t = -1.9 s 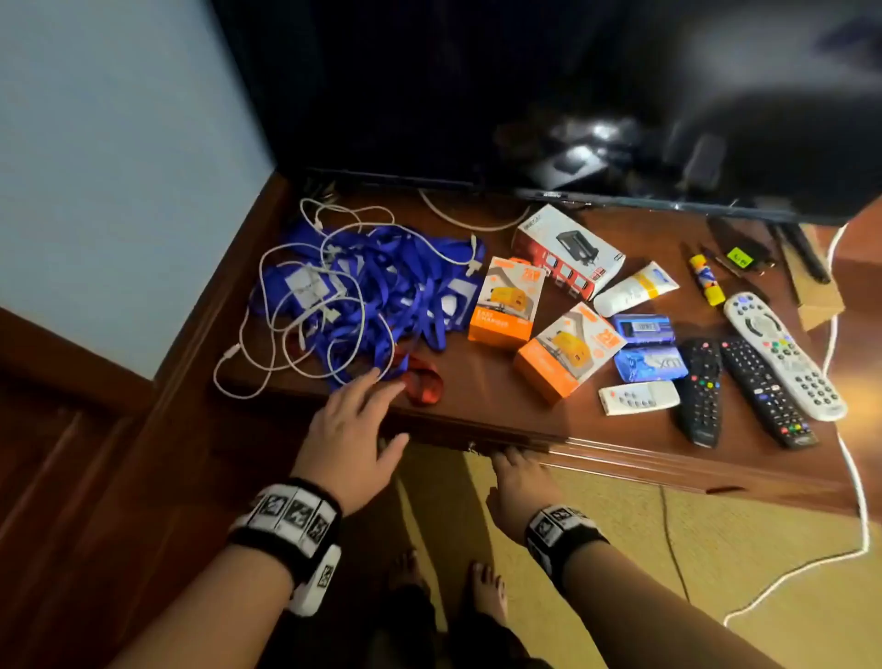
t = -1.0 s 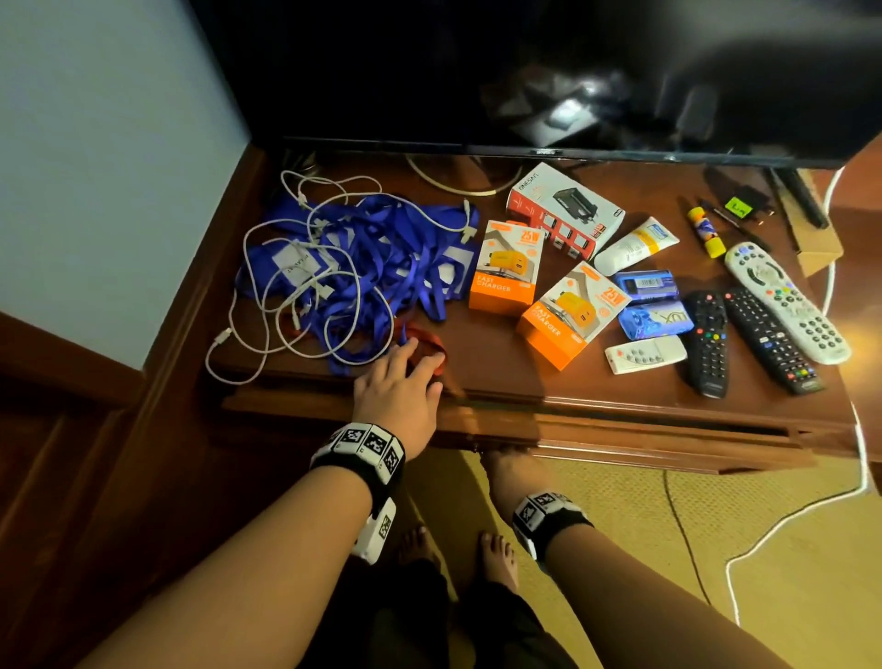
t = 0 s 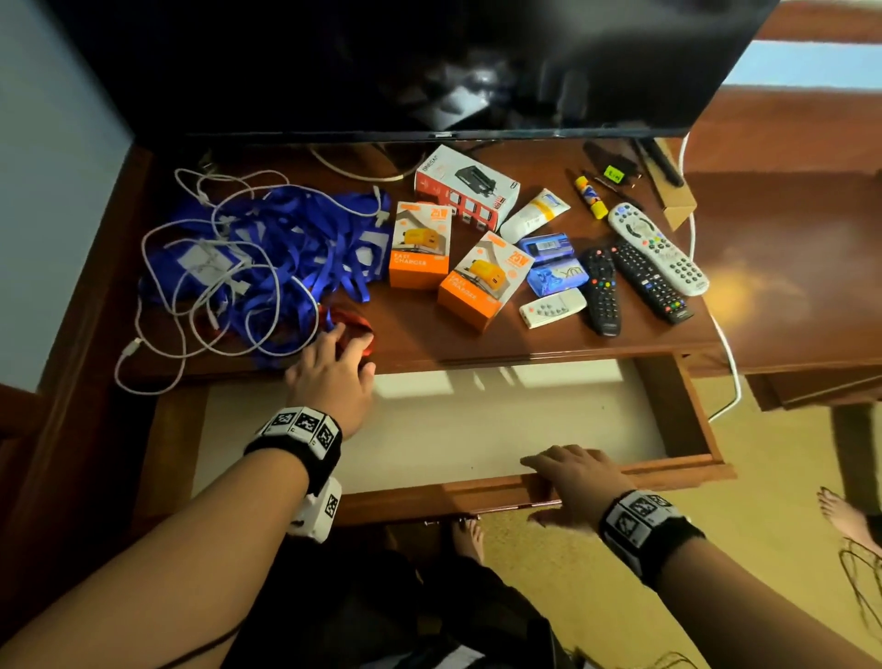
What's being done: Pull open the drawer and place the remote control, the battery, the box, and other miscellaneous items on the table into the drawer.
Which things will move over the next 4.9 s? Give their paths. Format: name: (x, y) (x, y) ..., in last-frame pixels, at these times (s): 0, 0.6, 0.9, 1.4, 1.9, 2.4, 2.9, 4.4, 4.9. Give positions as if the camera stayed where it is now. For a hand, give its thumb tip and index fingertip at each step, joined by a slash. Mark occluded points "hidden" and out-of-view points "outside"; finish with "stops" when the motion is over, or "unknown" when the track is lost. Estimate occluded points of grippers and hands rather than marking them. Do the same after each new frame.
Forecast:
wooden drawer: (434, 439) (438, 465) (445, 479) (447, 469) stops
large white remote: (657, 248) (657, 248) (657, 248) (657, 248) (662, 241) (707, 245) (754, 389) (791, 409) (791, 409)
rounded black remote: (601, 291) (601, 291) (601, 291) (601, 291) (601, 291) (601, 291) (620, 271) (586, 424) (641, 439)
left hand: (369, 365)/(366, 336) (367, 366)/(365, 338) (368, 366)/(365, 340) (382, 373)/(368, 336) (453, 371)/(430, 349) (640, 323)/(606, 302) (624, 313)/(586, 288) (564, 474)/(525, 440) (621, 486)/(585, 472)
right hand: (529, 517)/(517, 457) (539, 558)/(532, 524) (554, 591)/(542, 549) (615, 374)/(624, 356) (673, 281)/(682, 261) (696, 287)/(718, 263) (737, 458)/(728, 423) (645, 379)/(664, 390) (647, 298)/(665, 267)

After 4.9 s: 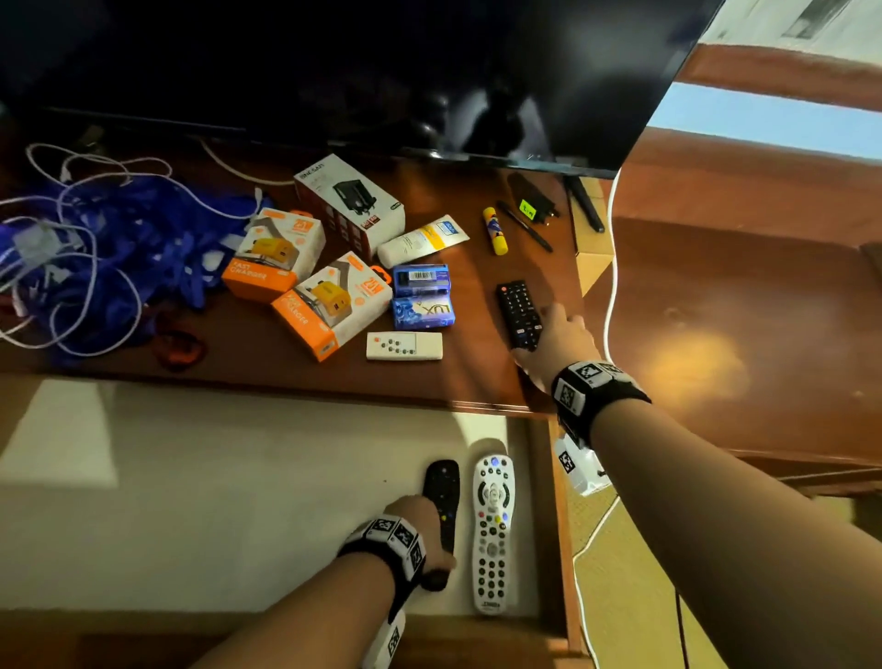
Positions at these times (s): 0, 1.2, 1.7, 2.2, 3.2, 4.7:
rounded black remote: (440, 517) (455, 532) stops
rectangular black remote: (521, 317) (447, 513) (421, 520) (432, 535) (419, 528) (419, 528)
small white remote: (404, 345) (404, 345) (402, 359) (377, 463) (398, 545) (398, 569)
blue Lux soap pack: (423, 312) (423, 312) (423, 312) (423, 312) (423, 312) (435, 328)
left hand: (454, 562)/(424, 537) (407, 378)/(397, 339) (387, 379)/(375, 355) (369, 488)/(366, 455) (400, 541)/(401, 480) (424, 289)/(430, 257)
right hand: (513, 351)/(543, 318) (449, 559)/(459, 511) (423, 545)/(435, 476) (431, 544)/(440, 467) (474, 411)/(489, 411) (464, 378)/(447, 351)

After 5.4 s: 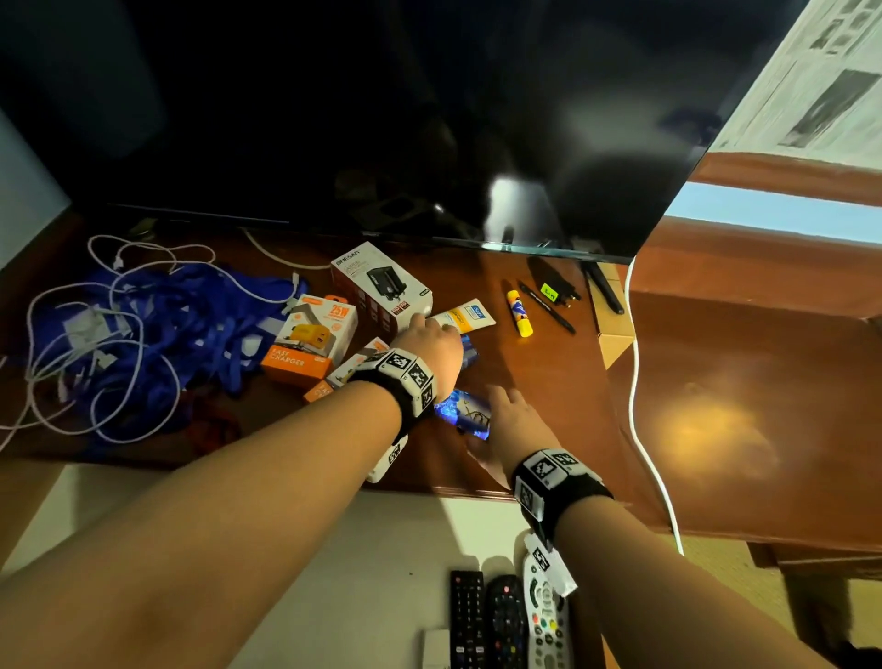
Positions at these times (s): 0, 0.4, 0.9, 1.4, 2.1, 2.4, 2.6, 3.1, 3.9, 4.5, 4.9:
blue Lux soap pack: (466, 412) (456, 430) (390, 638) outside outside stops
blue soap pack with barcode: (466, 352) (390, 417) (308, 543) (376, 559) (417, 610) (419, 610) (420, 607) (413, 611) stops
orange and white charger box: (347, 370) (347, 370) (347, 370) (347, 370) (347, 370) (347, 370) (353, 391) (364, 452) (303, 647) (309, 662) (309, 662)
orange and white charger box: (310, 339) (310, 339) (310, 339) (310, 339) (310, 339) (310, 339) (310, 339) (310, 339) (287, 410) (219, 579) (222, 603)
left hand: (448, 365)/(437, 335) (386, 437)/(372, 381) (306, 560)/(306, 501) (373, 577)/(373, 546) (424, 620)/(417, 578) (412, 619)/(417, 579) (413, 612)/(415, 569) (284, 385)/(265, 399) (300, 461)/(253, 400) (234, 614)/(212, 527) (245, 659)/(209, 546)
right hand: (467, 438)/(484, 392) (451, 458)/(463, 393) (380, 651)/(393, 605) outside/(403, 637) (457, 477)/(451, 463) (366, 438)/(389, 367) (331, 446)/(363, 354) (342, 531)/(364, 421) outside/(281, 600) (287, 612)/(298, 597) (452, 367)/(468, 320)

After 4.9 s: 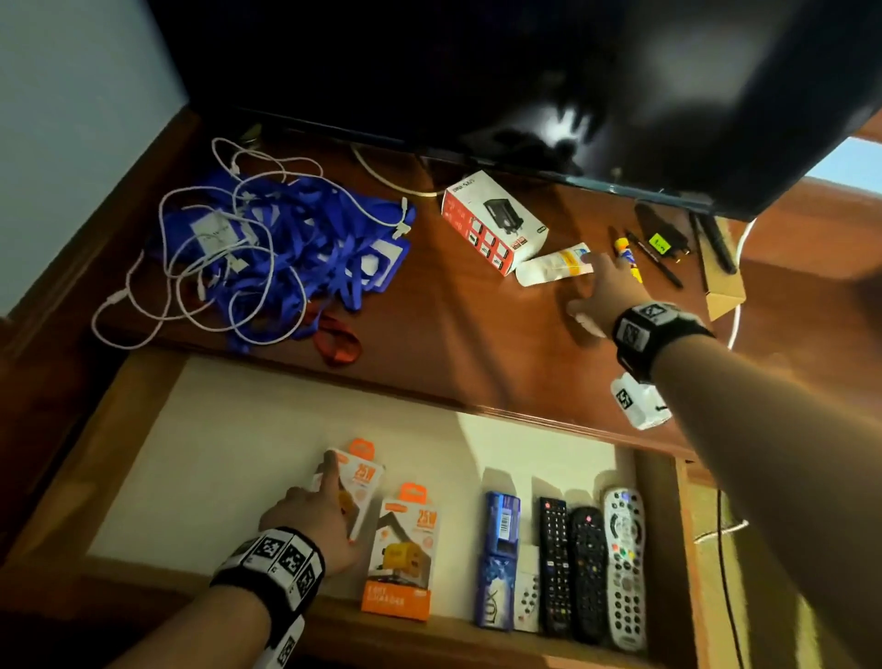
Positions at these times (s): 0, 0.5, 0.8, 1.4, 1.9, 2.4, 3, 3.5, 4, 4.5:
orange and white charger box: (345, 494) (344, 516) (343, 527) (339, 551) (341, 555) (353, 556) (384, 514) stops
white and yellow cream tube: (554, 265) (547, 294) (550, 363) (469, 560) (464, 578) (475, 559) stops
yellow glue stick: (627, 257) (627, 257) (627, 257) (627, 257) (627, 257) (627, 257) (630, 258) (647, 333) (782, 371) (775, 368)
black pen: (655, 259) (655, 259) (655, 259) (655, 259) (655, 259) (655, 259) (655, 259) (655, 259) (655, 259) (648, 310)
black plug adapter with green sticker: (663, 234) (663, 234) (663, 234) (663, 234) (663, 234) (663, 234) (663, 234) (663, 234) (672, 237) (636, 298)
left hand: (368, 542)/(330, 445) (361, 483)/(357, 420) (366, 507)/(365, 467) (370, 532)/(368, 493) (369, 534)/(369, 496) (380, 531)/(382, 492) (394, 497)/(383, 469) (612, 292)/(610, 274) (657, 275)/(707, 238) (637, 305)/(641, 287)
right hand: (567, 307)/(586, 262) (564, 318)/(574, 285) (563, 396)/(576, 364) (488, 556)/(463, 525) (475, 532)/(448, 512) (465, 489)/(475, 484) (622, 276)/(652, 279) (653, 356)/(669, 353) (768, 402)/(784, 397) (756, 395)/(770, 396)

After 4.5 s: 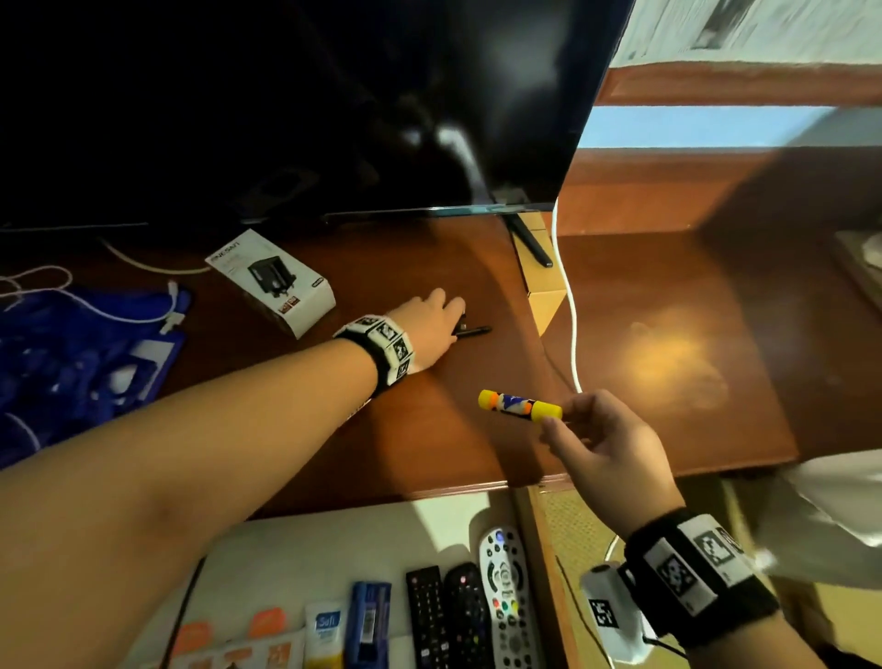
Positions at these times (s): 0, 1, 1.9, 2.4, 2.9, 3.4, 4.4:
yellow glue stick: (520, 406) (438, 530) (475, 517) stops
black pen: (470, 331) (299, 586) (390, 543) (423, 527) (448, 537) (467, 539) (467, 539)
black plug adapter with green sticker: (459, 320) (291, 593) (415, 501) (418, 501) (443, 500) (468, 504) (468, 504)
left hand: (451, 332)/(454, 310) (300, 611)/(302, 581) (421, 510)/(410, 513) (426, 513)/(407, 517) (455, 501)/(430, 535) (455, 533)/(443, 497) (154, 526)/(148, 473)
right hand: (545, 421)/(556, 419) (454, 552)/(465, 538) (501, 578)/(510, 558) (553, 582)/(549, 539) (551, 581)/(545, 543) (555, 586)/(548, 545) (262, 326)/(284, 254)

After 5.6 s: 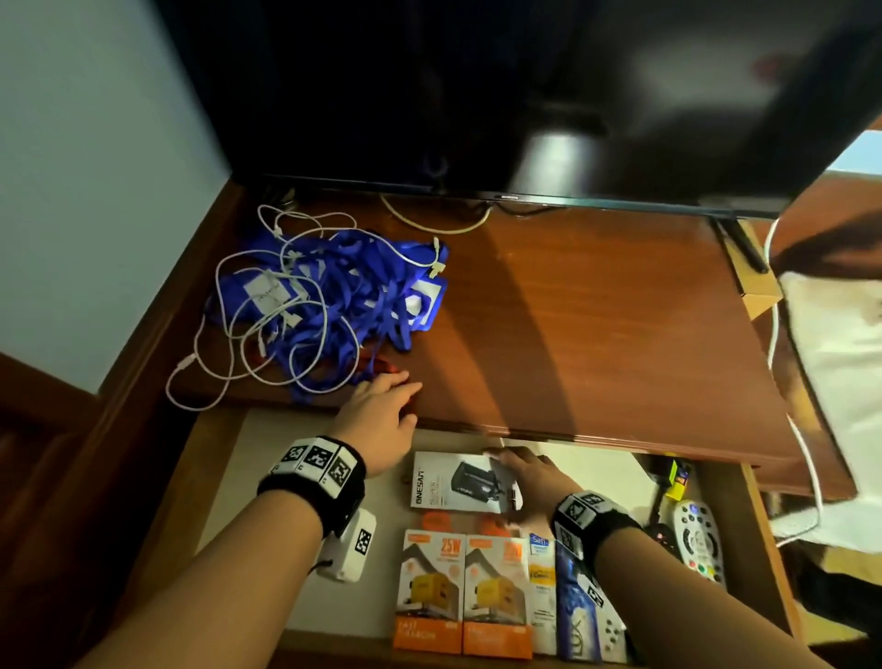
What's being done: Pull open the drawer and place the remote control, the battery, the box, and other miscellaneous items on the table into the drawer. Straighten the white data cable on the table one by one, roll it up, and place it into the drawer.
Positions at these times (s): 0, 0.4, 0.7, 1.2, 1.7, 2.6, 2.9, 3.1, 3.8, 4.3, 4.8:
white data cable: (328, 230) (328, 230) (328, 230) (328, 230) (321, 297) outside outside (404, 22) (373, 259) (382, 288) (410, 291)
left hand: (413, 412)/(417, 379) (414, 402)/(418, 380) (379, 387)/(385, 373) (235, 355)/(220, 328) (229, 287)/(234, 285) (22, 47)/(74, 102) (217, 56)/outside (253, 55)/outside outside/(99, 238) (160, 286)/(174, 367) (263, 334)/(359, 388)
right hand: (500, 518)/(490, 449) (516, 517)/(502, 443) (470, 378)/(478, 377) (310, 332)/(331, 297) (269, 271)/(275, 242) outside outside unknown

